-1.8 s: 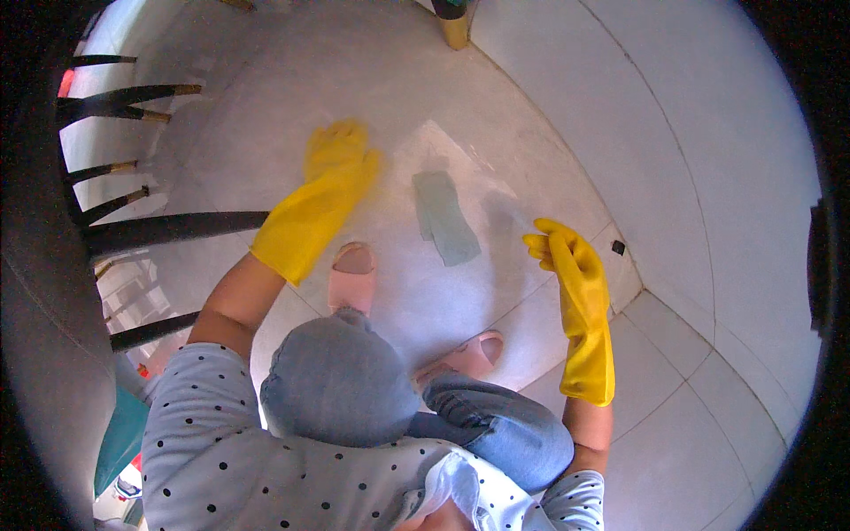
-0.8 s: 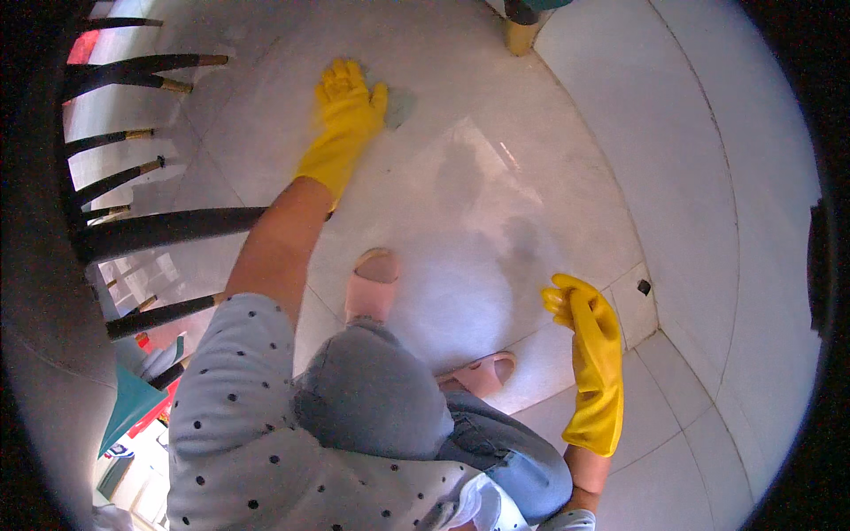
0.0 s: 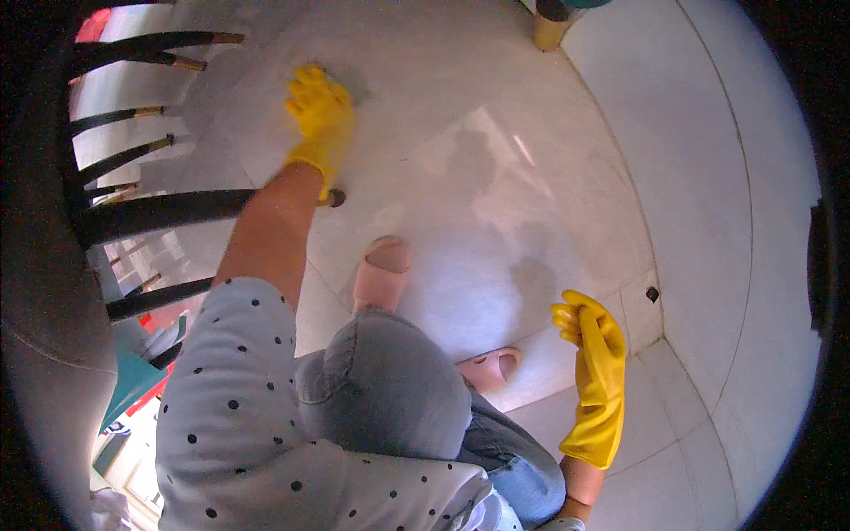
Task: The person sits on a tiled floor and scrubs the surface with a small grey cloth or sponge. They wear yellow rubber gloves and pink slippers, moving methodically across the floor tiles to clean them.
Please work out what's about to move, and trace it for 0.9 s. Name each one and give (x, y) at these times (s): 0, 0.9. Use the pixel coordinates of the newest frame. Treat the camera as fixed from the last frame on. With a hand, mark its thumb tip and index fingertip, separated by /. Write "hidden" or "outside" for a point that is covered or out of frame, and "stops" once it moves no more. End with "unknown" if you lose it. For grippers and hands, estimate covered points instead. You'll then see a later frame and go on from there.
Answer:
grey-green cleaning cloth: (343, 82) (296, 94)
left hand: (338, 81)/(317, 64) (292, 100)/(261, 106)

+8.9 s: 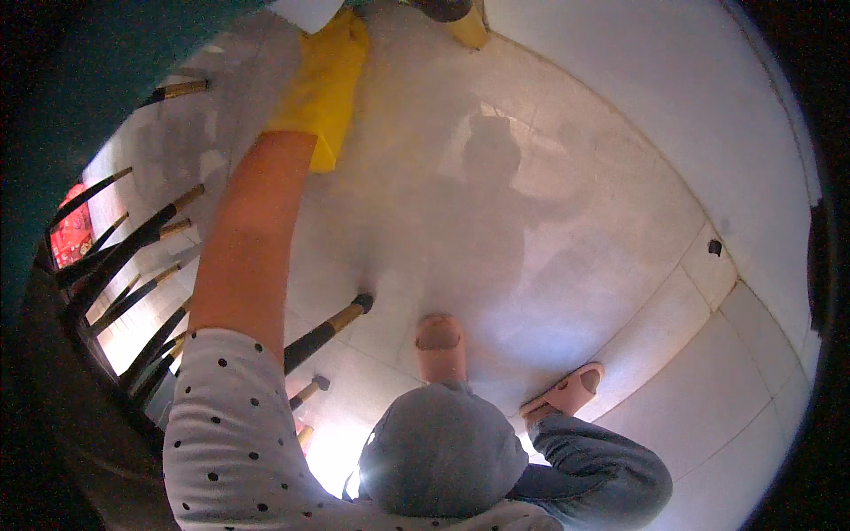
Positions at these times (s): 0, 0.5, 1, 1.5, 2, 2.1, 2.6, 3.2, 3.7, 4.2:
grey-green cleaning cloth: hidden hidden (519, 49) (545, 122) (464, 136) (431, 138) (465, 65) (467, 60) (566, 113) (636, 168)
left hand: (377, 45)/(379, 20) (443, 54)/(443, 21) (535, 92)/(540, 55) (400, 178)/(373, 146) (458, 240)/(373, 176) (458, 240)/(372, 177) unknown

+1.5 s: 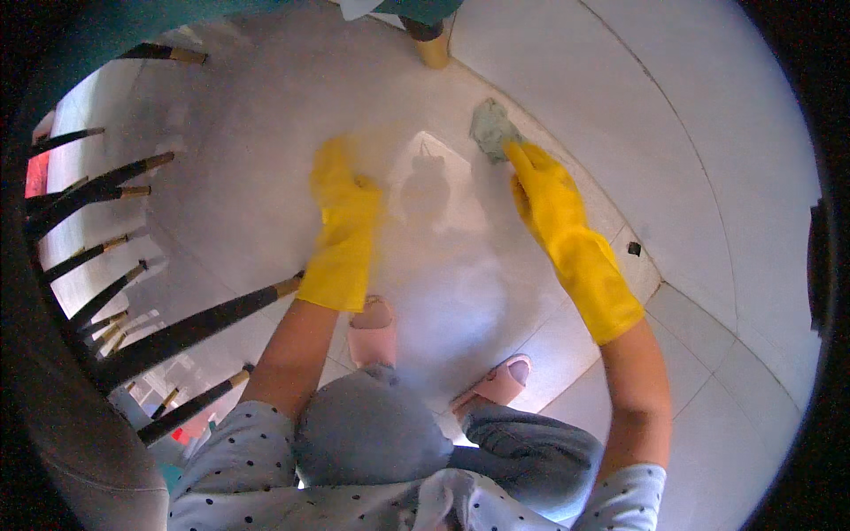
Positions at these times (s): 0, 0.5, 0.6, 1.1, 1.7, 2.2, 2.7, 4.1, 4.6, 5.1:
grey-green cleaning cloth: (493, 130) (423, 139) (397, 136) (437, 82) (437, 80) (509, 132) (564, 183) (475, 106) (454, 100) (477, 113)
left hand: (362, 170)/(345, 137) (404, 232)/(337, 167) (404, 231)/(336, 167) unknown
right hand: (519, 175)/(505, 147) (428, 138)/(425, 125) (402, 143)/(396, 130) (456, 82)/(456, 57) (438, 92)/(443, 72) (442, 89)/(440, 71) (571, 187)/(572, 169) (478, 107)/(477, 86) (460, 95)/(456, 81) (484, 114)/(488, 99)

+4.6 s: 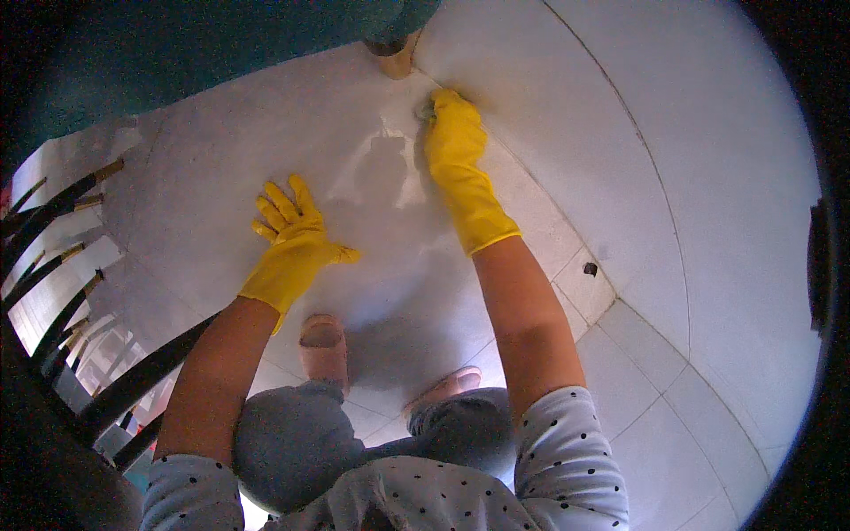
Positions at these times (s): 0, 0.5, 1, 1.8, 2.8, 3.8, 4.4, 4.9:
grey-green cleaning cloth: (426, 112) (449, 127) (576, 254) (536, 277) (404, 243) (537, 248) (335, 143) (531, 238)
left hand: (352, 252)/(289, 179) (354, 256)/(292, 176) (356, 247)/(298, 169) (341, 237)/(294, 160) (341, 239)/(292, 162) (353, 246)/(297, 167) (353, 316)/(358, 301) (310, 309)/(315, 292)
right hand: (434, 106)/(432, 89) (457, 129)/(463, 111) (578, 261)/(586, 243) (557, 293)/(560, 280) (407, 251)/(407, 241) (535, 226)/(541, 212) (328, 160)/(330, 152) (531, 240)/(534, 227)

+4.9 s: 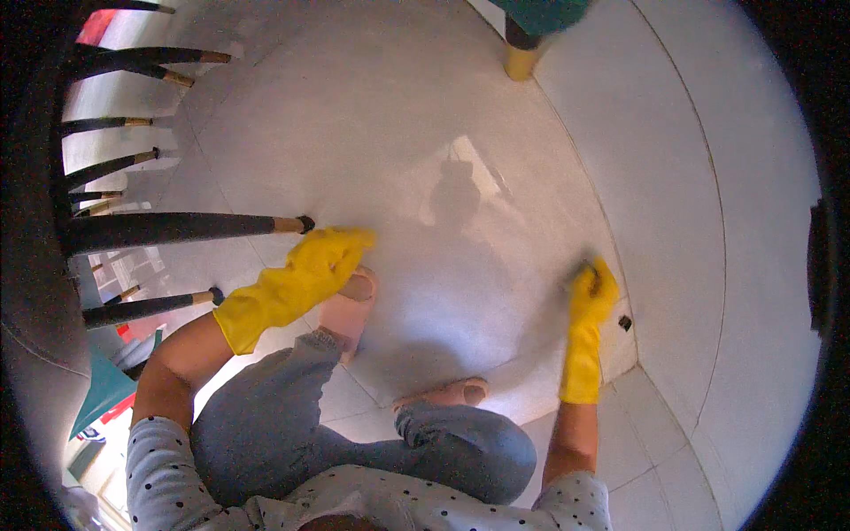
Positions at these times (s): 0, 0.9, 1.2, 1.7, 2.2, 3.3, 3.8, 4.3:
grey-green cleaning cloth: (579, 272) (509, 244) (530, 247) (603, 254) (536, 93) (532, 132) (534, 118) (612, 292)
left hand: (351, 255)/(362, 241) (308, 241)/(322, 227) (345, 230)/(357, 211) (423, 269)/(447, 188) (426, 281)/(448, 194) (430, 281)/(451, 196) (434, 287)/(454, 200) (424, 279)/(446, 189)
right hand: (580, 273)/(585, 262) (505, 262)/(508, 256) (534, 265)/(538, 252) (597, 253)/(603, 241) (521, 111)/(527, 93) (537, 148)/(540, 128) (531, 121)/(530, 103) (609, 300)/(616, 281)

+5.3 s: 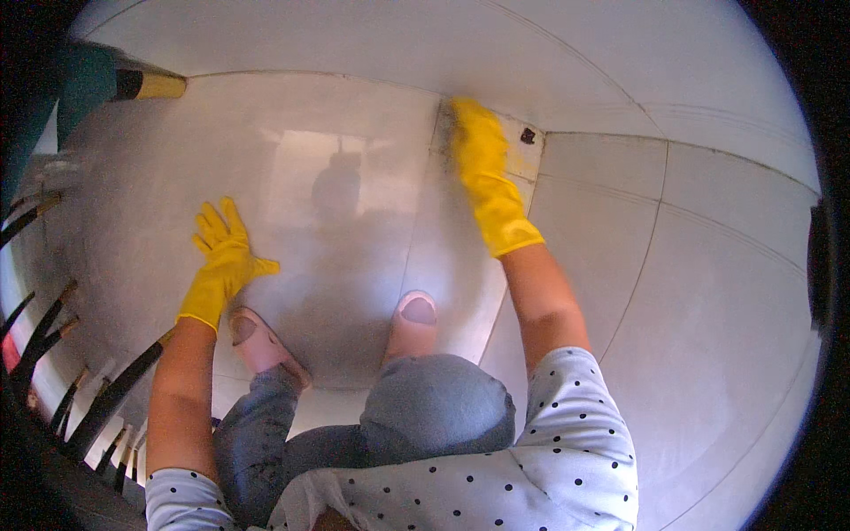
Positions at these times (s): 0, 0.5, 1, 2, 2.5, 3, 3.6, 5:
grey-green cleaning cloth: (452, 125) (493, 124) (436, 127) (520, 137) (521, 134) (515, 131) (513, 148) (494, 212)
right hand: (454, 121)/(452, 100) (483, 127)/(481, 112) (441, 126)/(440, 109) (527, 142)/(531, 130) (520, 140)/(531, 132) (514, 126)/(520, 128) (514, 164)/(513, 146) (491, 209)/(494, 195)

